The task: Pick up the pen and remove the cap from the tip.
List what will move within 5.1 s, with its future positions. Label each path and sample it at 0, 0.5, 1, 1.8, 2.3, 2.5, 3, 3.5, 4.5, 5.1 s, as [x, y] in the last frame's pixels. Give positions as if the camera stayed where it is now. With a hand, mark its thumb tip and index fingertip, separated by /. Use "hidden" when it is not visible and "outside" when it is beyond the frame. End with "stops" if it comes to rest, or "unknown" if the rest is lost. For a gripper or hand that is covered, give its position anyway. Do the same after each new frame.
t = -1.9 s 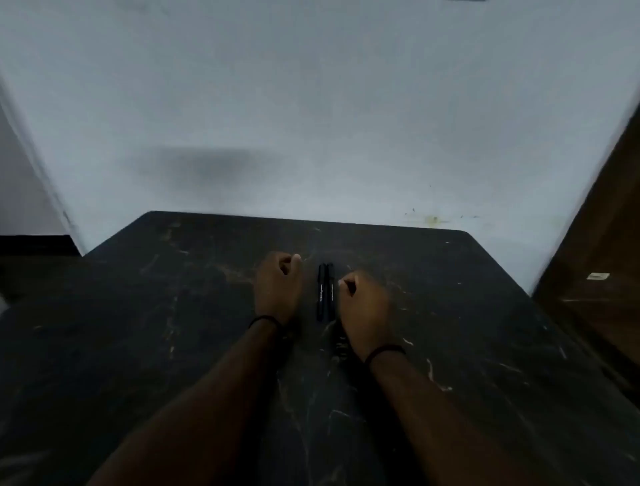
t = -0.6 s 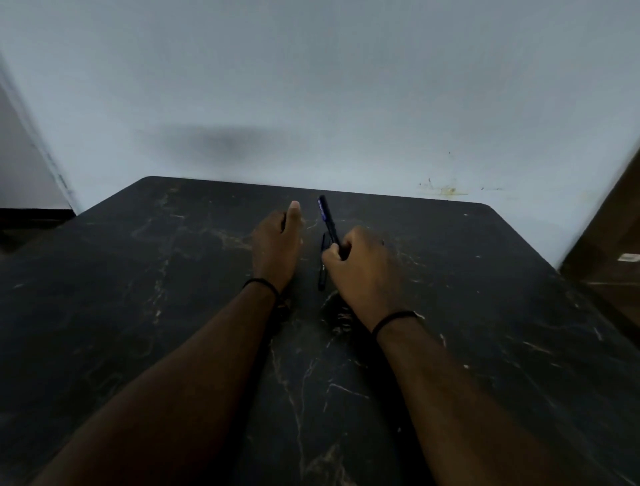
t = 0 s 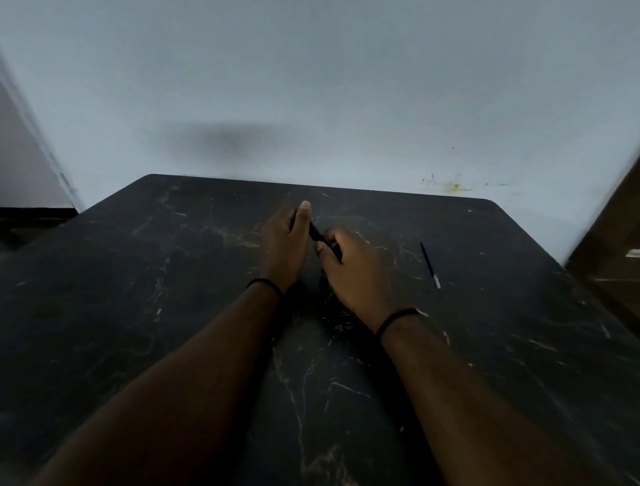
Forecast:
black pen barrel: [325, 243] [327, 274] [327, 272] [326, 271] [326, 272] [327, 272] [327, 272] [325, 264] [329, 244] [344, 246]
black pen cap: [310, 227] [306, 232] [306, 232] [306, 231] [306, 232] [306, 232] [305, 231] [296, 225] [305, 229] [282, 256]
blue ink refill: hidden [367, 260] [360, 245] [366, 244] [371, 243] [371, 243] [371, 243] hidden hidden hidden
blue ink refill: [430, 265] hidden hidden [383, 245] [380, 244] [379, 243] [376, 242] hidden hidden hidden
left hand: [301, 203]/[301, 233] [295, 205]/[302, 228] [296, 205]/[302, 227] [295, 204]/[302, 227] [295, 204]/[302, 227] [294, 205]/[302, 226] [294, 205]/[301, 227] [283, 202]/[295, 224] [290, 200]/[299, 227] [268, 232]/[239, 233]
right hand: [319, 240]/[322, 253] [426, 258]/[445, 253] [366, 253]/[368, 252] [373, 248]/[380, 251] [375, 253]/[375, 246] [374, 254]/[373, 245] [373, 246]/[377, 243] [324, 228]/[339, 253] [316, 233]/[340, 263] [332, 237]/[349, 260]

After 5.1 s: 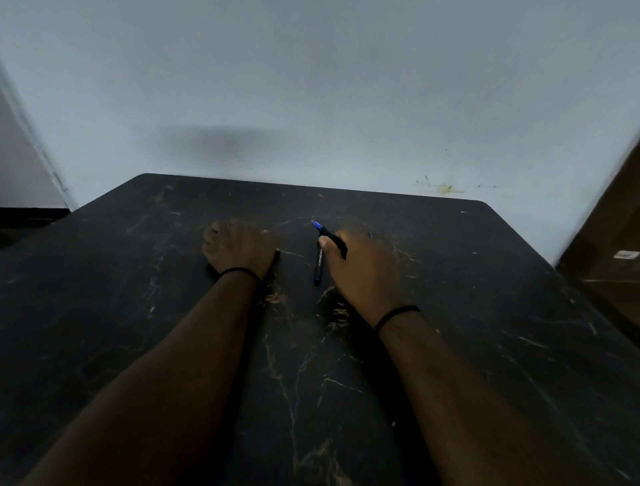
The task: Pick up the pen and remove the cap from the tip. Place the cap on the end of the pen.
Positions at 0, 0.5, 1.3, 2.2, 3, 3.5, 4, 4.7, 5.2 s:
black pen barrel: [338, 243] [340, 232] [326, 236] [337, 245] [338, 241] [340, 242] [342, 248] [350, 241] [355, 234]
black pen cap: [277, 255] hidden hidden hidden hidden hidden hidden hidden [255, 251]
black pen grip with blue tip: [320, 228] [325, 212] [311, 213] [313, 220] [314, 221] [312, 221] [294, 217] hidden hidden
blue ink refill: hidden hidden hidden hidden hidden [324, 233] [308, 233] [334, 220] [375, 202]
left hand: [263, 230]/[234, 232] [309, 202]/[325, 208] [315, 212]/[323, 221] [320, 213]/[316, 229] [319, 214]/[307, 232] [318, 213]/[310, 230] [290, 196]/[292, 217] [297, 236]/[283, 245] [361, 248]/[363, 236]
right hand: [326, 236]/[343, 257] [338, 230]/[328, 246] [320, 234]/[314, 247] [319, 244]/[333, 237] [325, 236]/[327, 249] [329, 236]/[332, 248] [328, 239]/[332, 255] [335, 227]/[340, 236] [370, 203]/[377, 212]

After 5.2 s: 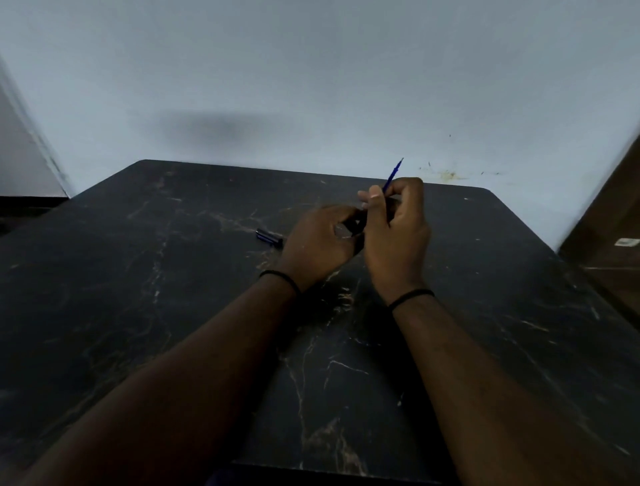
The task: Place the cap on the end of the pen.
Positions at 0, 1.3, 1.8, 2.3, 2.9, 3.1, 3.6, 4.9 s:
black pen barrel: [360, 218] [329, 200] [330, 200] [329, 200] [330, 199] [331, 200] [325, 197] [339, 207]
blue ink refill: [392, 176] [396, 220] [384, 233] [383, 227] stops
blue ink refill: hidden [369, 242] [369, 242] [369, 242] [367, 230] [362, 234] [343, 243] [361, 180]
left hand: [367, 233]/[368, 221] [333, 211]/[332, 214] [334, 211]/[333, 215] [334, 211]/[334, 213] [334, 211]/[333, 216] [333, 211]/[330, 217] [327, 208]/[325, 216] [344, 215]/[345, 205]
right hand: [376, 186]/[383, 196] [388, 228]/[395, 233] [385, 230]/[392, 241] [402, 224]/[398, 228] [373, 227]/[378, 245] [363, 232]/[375, 248] [338, 251]/[354, 253] [349, 198]/[350, 195]

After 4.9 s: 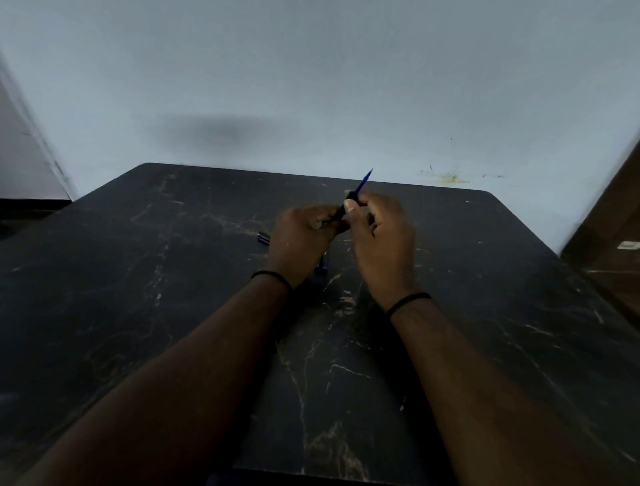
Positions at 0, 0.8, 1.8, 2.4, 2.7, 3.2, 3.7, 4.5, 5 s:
black pen barrel: [341, 210] [363, 225] [360, 230] [356, 232] [349, 237] [348, 237] [344, 236] [353, 231] [353, 229]
black pen grip with blue tip: [318, 263] [318, 263] [311, 268] [295, 208] [293, 204] [303, 206] [306, 205] [328, 208] [330, 211]
blue ink refill: [363, 183] [377, 178] [375, 179] [328, 215] [315, 223] [318, 223] [322, 220] hidden hidden
left hand: [347, 218]/[347, 209] [323, 234]/[297, 246] [315, 249]/[293, 246] [288, 193]/[287, 209] [284, 190]/[286, 202] [294, 188]/[298, 205] [293, 191]/[299, 204] [319, 199]/[323, 208] [323, 200]/[325, 211]
right hand: [351, 201]/[352, 199] [368, 199]/[368, 204] [365, 201]/[365, 207] [339, 222]/[339, 231] [332, 232]/[333, 238] [331, 230]/[331, 238] [329, 231]/[334, 233] [335, 225]/[342, 220] [340, 224]/[346, 223]

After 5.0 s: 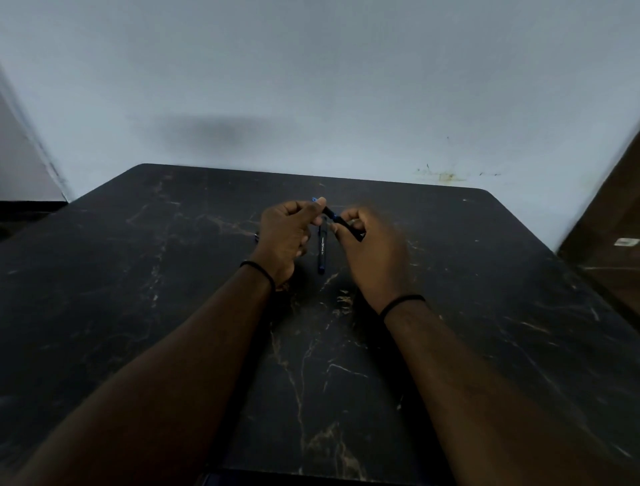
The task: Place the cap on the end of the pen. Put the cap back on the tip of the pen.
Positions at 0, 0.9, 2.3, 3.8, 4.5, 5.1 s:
black pen barrel: [350, 228] [347, 230] [335, 227] [327, 234] [326, 231] [331, 226]
black pen grip with blue tip: [326, 210] [320, 209] [315, 208] [307, 211] [305, 212] [309, 204]
left hand: [320, 200]/[321, 211] [311, 199]/[315, 209] [308, 200]/[311, 209] [308, 196]/[312, 208] [305, 199]/[309, 211] [271, 221]/[253, 230]
right hand: [336, 224]/[342, 222] [337, 229]/[342, 231] [340, 220]/[340, 242] [332, 223]/[321, 247] [332, 224]/[319, 239] [338, 223]/[329, 241]

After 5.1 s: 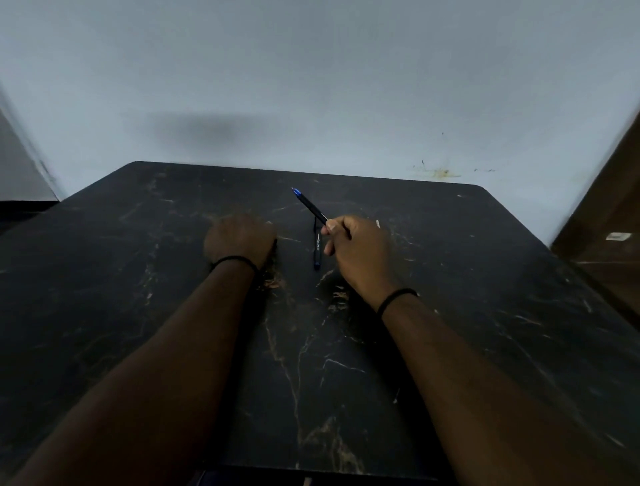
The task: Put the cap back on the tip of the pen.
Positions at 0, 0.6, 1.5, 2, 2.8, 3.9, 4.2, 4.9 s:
black pen barrel: [326, 221] [320, 224] [310, 226] [312, 225] [313, 227] [340, 228] [331, 235] [324, 229]
black pen cap: hidden [265, 206] [279, 201] [288, 208] [292, 215] [335, 211] [327, 223] [321, 219]
capped black pen: [317, 243] [317, 243] [317, 243] [317, 243] [317, 243] [328, 222] [294, 217] [291, 212]
left hand: [266, 217]/[248, 227] [256, 201]/[264, 212] [270, 184]/[283, 205] [277, 199]/[298, 204] [285, 205]/[292, 208] [334, 222]/[312, 242] [300, 219]/[291, 238] [298, 215]/[287, 235]
right hand: [334, 219]/[324, 237] [326, 222]/[320, 242] [321, 225]/[319, 245] [322, 223]/[318, 245] [323, 226]/[322, 249] [343, 229]/[346, 243] [335, 235]/[340, 253] [329, 224]/[336, 234]

